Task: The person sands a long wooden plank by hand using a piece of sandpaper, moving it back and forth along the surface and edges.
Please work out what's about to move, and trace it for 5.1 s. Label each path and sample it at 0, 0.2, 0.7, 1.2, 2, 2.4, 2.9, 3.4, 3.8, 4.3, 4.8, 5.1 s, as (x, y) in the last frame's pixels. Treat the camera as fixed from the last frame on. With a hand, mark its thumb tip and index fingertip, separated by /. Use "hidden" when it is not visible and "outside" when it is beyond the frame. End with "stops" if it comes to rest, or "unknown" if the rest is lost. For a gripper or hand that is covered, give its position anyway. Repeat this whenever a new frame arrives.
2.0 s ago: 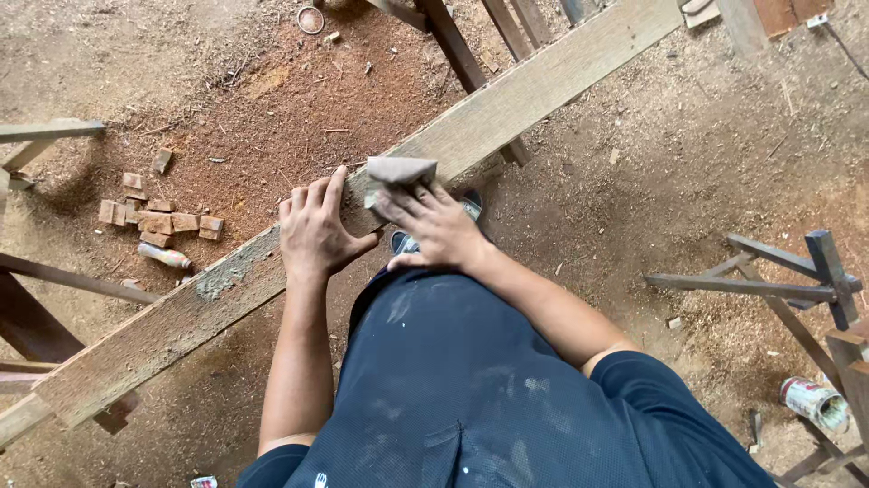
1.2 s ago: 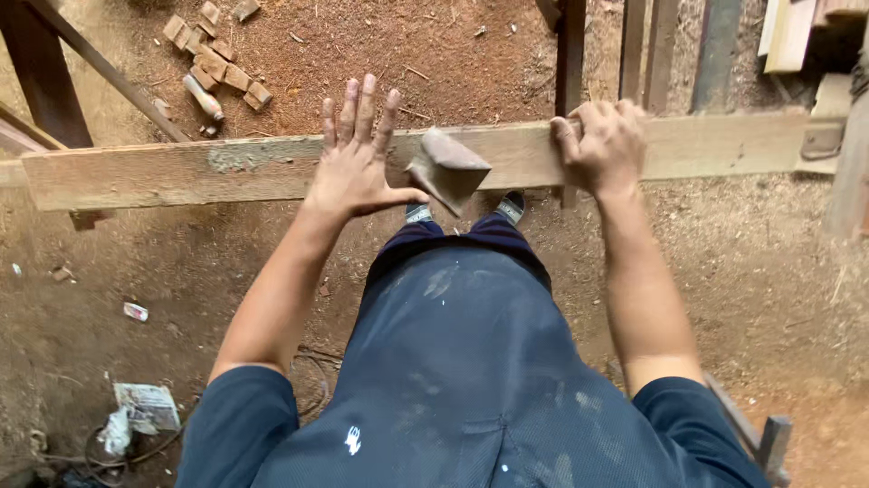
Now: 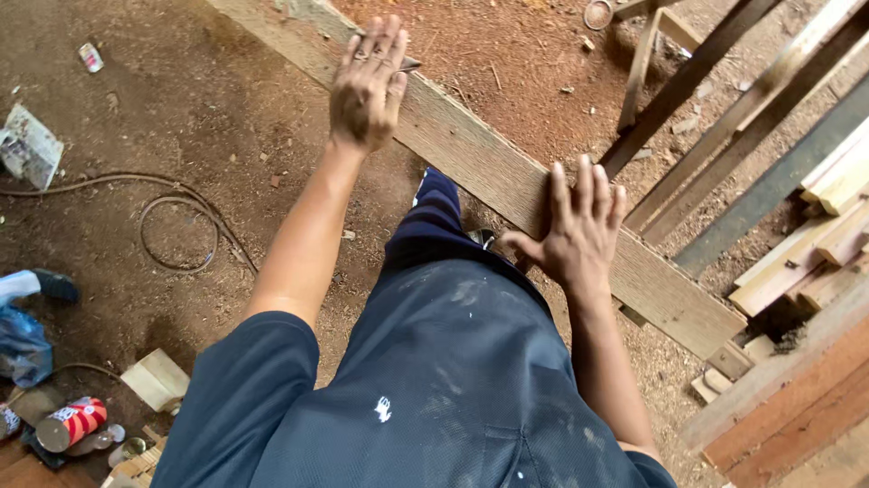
folded piece of sandpaper: (387, 57) (389, 54) (415, 81) (348, 33) (400, 87) (397, 78) (483, 151) (505, 171) (501, 159) (472, 128) (451, 112) (341, 34)
left hand: (399, 71)/(399, 30) (400, 65)/(405, 28) (433, 104)/(433, 94) (364, 54)/(379, 35) (427, 99)/(433, 109) (431, 97)/(434, 108) (484, 156)/(481, 161) (481, 156)/(503, 155) (471, 123)/(486, 113) (466, 127)/(476, 124) (453, 122)/(459, 125) (383, 53)/(393, 57)
right hand: (514, 228)/(571, 166) (507, 234)/(561, 165) (512, 241)/(555, 160) (508, 235)/(553, 156) (508, 235)/(560, 157) (511, 240)/(557, 156) (506, 240)/(555, 156) (509, 233)/(556, 152) (512, 238)/(559, 151) (509, 233)/(557, 147) (494, 222)/(580, 155) (481, 148)/(517, 124)

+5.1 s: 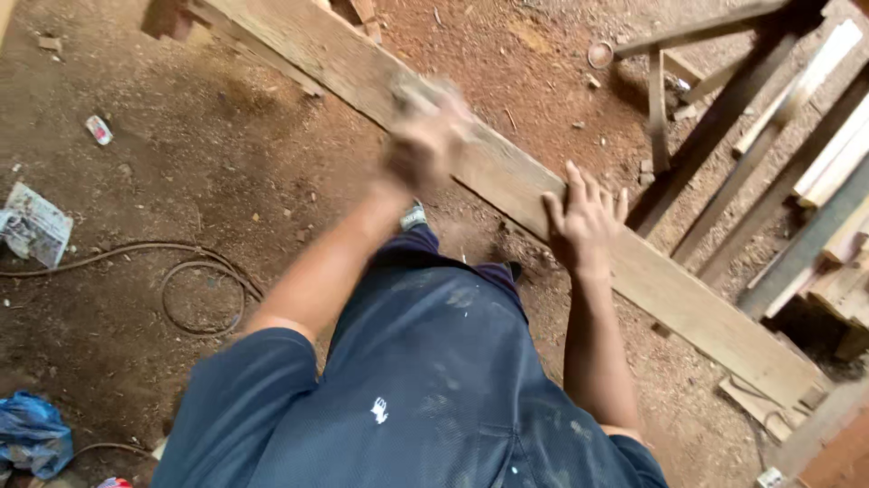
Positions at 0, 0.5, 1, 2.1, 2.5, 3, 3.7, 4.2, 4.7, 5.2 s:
folded piece of sandpaper: (426, 100) (485, 155) (469, 132) (353, 45) (400, 61) (391, 55) (438, 85) (370, 57) (383, 46) (384, 71)
left hand: (466, 115)/(470, 116) (470, 144)/(479, 147) (467, 136)/(470, 143) (400, 61)/(405, 67) (441, 80)/(446, 86) (447, 71)/(450, 74) (444, 82)/(449, 86) (414, 70)/(417, 74) (410, 61)/(408, 56) (402, 81)/(399, 74)
right hand: (546, 193)/(575, 167) (559, 180)/(576, 177) (557, 182)/(576, 172) (558, 184)/(578, 172) (518, 219)/(573, 149) stops

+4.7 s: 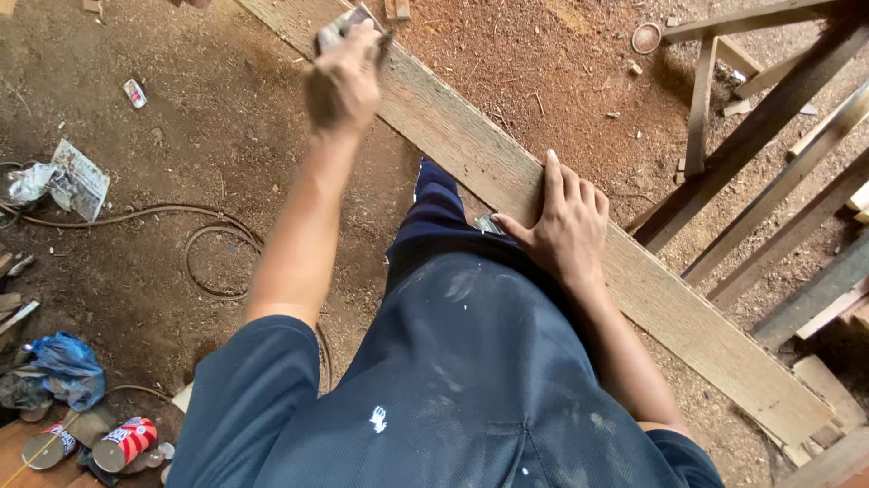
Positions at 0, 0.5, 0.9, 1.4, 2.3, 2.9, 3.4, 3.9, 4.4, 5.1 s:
folded piece of sandpaper: (352, 31) (357, 57) (391, 70) (346, 32) (355, 38) (409, 89) (441, 95) (440, 97) (362, 25) (490, 121)
left hand: (379, 48)/(382, 43) (375, 69)/(374, 61) (394, 65)/(383, 63) (378, 39)/(372, 41) (382, 33)/(382, 41) (427, 74)/(424, 86) (447, 92)/(442, 99) (449, 97)/(446, 106) (390, 39)/(393, 54) (487, 118)/(488, 132)

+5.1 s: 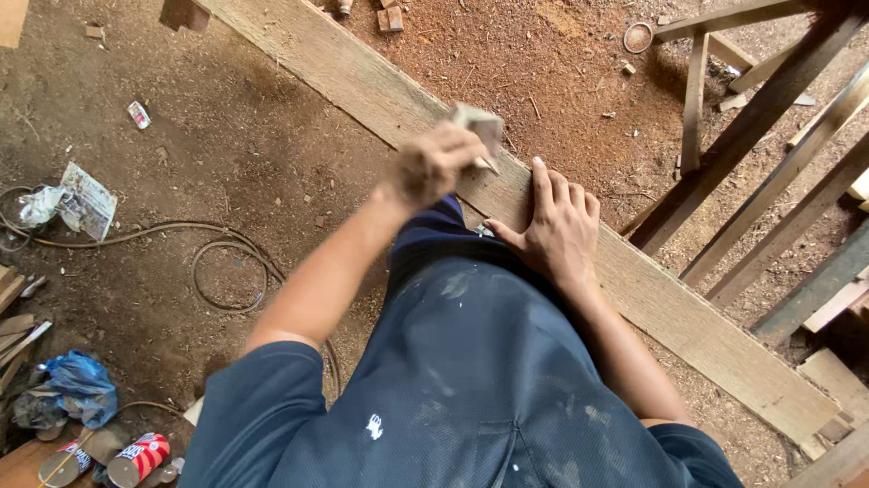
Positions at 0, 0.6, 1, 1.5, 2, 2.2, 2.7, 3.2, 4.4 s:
folded piece of sandpaper: (475, 133) (348, 31) (371, 45) (324, 25) (356, 43) (479, 144) (418, 100) (378, 33) (524, 172)
left hand: (473, 130)/(475, 143) (382, 69)/(395, 76) (395, 74)/(401, 88) (370, 43)/(381, 59) (400, 81)/(398, 74) (464, 139)/(475, 152) (412, 101)/(416, 108) (385, 58)/(391, 65) (514, 195)/(523, 186)
right hand: (485, 223)/(543, 156) (483, 219)/(542, 156) (483, 221)/(541, 155) (480, 219)/(539, 157) (474, 228)/(552, 152) (473, 228)/(550, 149) (475, 225)/(541, 151) (479, 222)/(542, 153) (507, 236)/(611, 165)

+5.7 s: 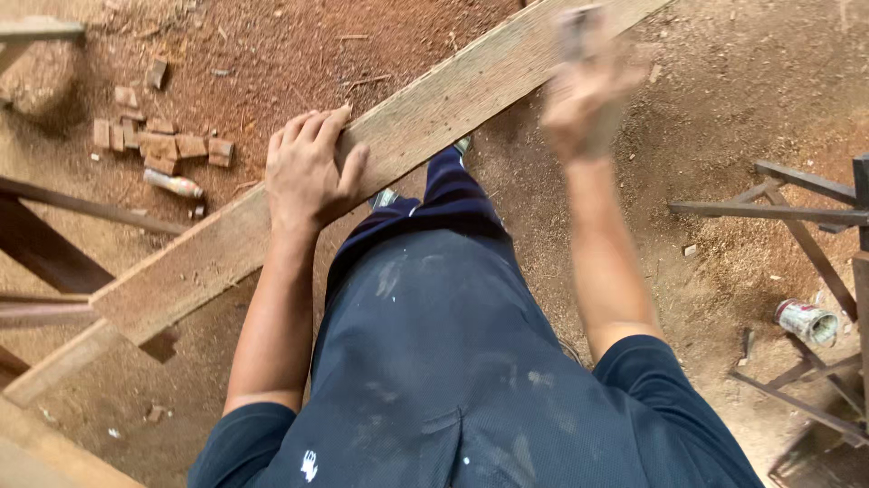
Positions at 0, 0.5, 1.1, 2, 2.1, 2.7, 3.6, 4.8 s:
folded piece of sandpaper: (581, 33) (449, 99) (410, 113) (550, 61) (576, 46) (528, 53) outside outside
long wooden plank: (401, 136) (401, 136) (401, 136) (401, 136) (401, 136) (401, 136) (444, 123) (467, 121)
left hand: (367, 150)/(345, 110) (374, 194)/(353, 92) (374, 198)/(342, 94) (375, 203)/(342, 102) (375, 203)/(342, 102) (387, 211)/(354, 111) (452, 174)/(441, 95) (483, 175)/(458, 82)
right hand: (517, 92)/(504, 99) (450, 137)/(440, 120) (442, 141)/(421, 127) (532, 103)/(523, 128) (541, 93)/(533, 104) (541, 92)/(522, 84) (592, 76)/(613, 12) (677, 9)/outside

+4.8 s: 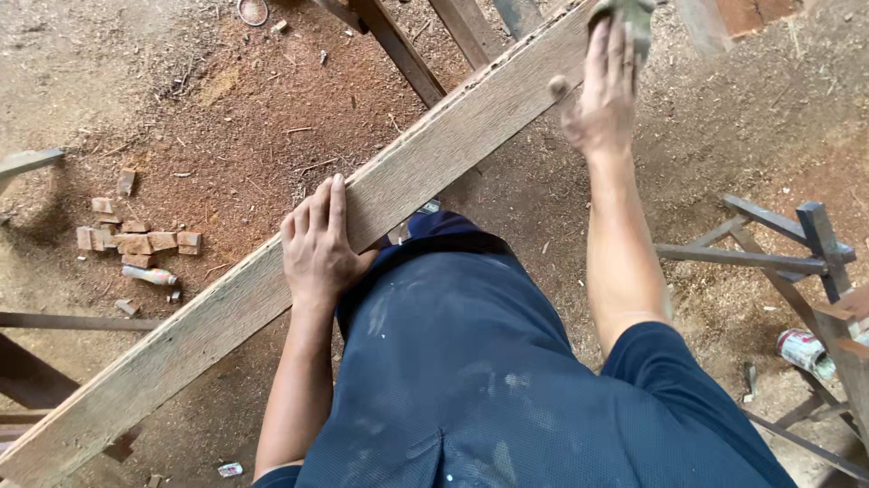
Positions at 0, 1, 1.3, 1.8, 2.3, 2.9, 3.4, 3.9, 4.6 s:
folded piece of sandpaper: (621, 23) (491, 70) (523, 49) (535, 75) (407, 133) (437, 118) (502, 65) (584, 1) (548, 2)
long wooden plank: (373, 201) (344, 224) (337, 222) (324, 212) (339, 214) stops
left hand: (385, 253)/(334, 178) (374, 241)/(318, 169) (374, 248)/(311, 173) (361, 237)/(298, 167) (367, 243)/(301, 170) (370, 239)/(301, 168) (371, 242)/(308, 166) stops
right hand: (513, 93)/(546, 45) (437, 189)/(455, 108) (436, 174)/(449, 91) (446, 169)/(461, 84) (401, 261)/(392, 172) (419, 209)/(419, 126) (444, 142)/(459, 66) (481, 65)/(515, 10) (479, 97)/(511, 25)

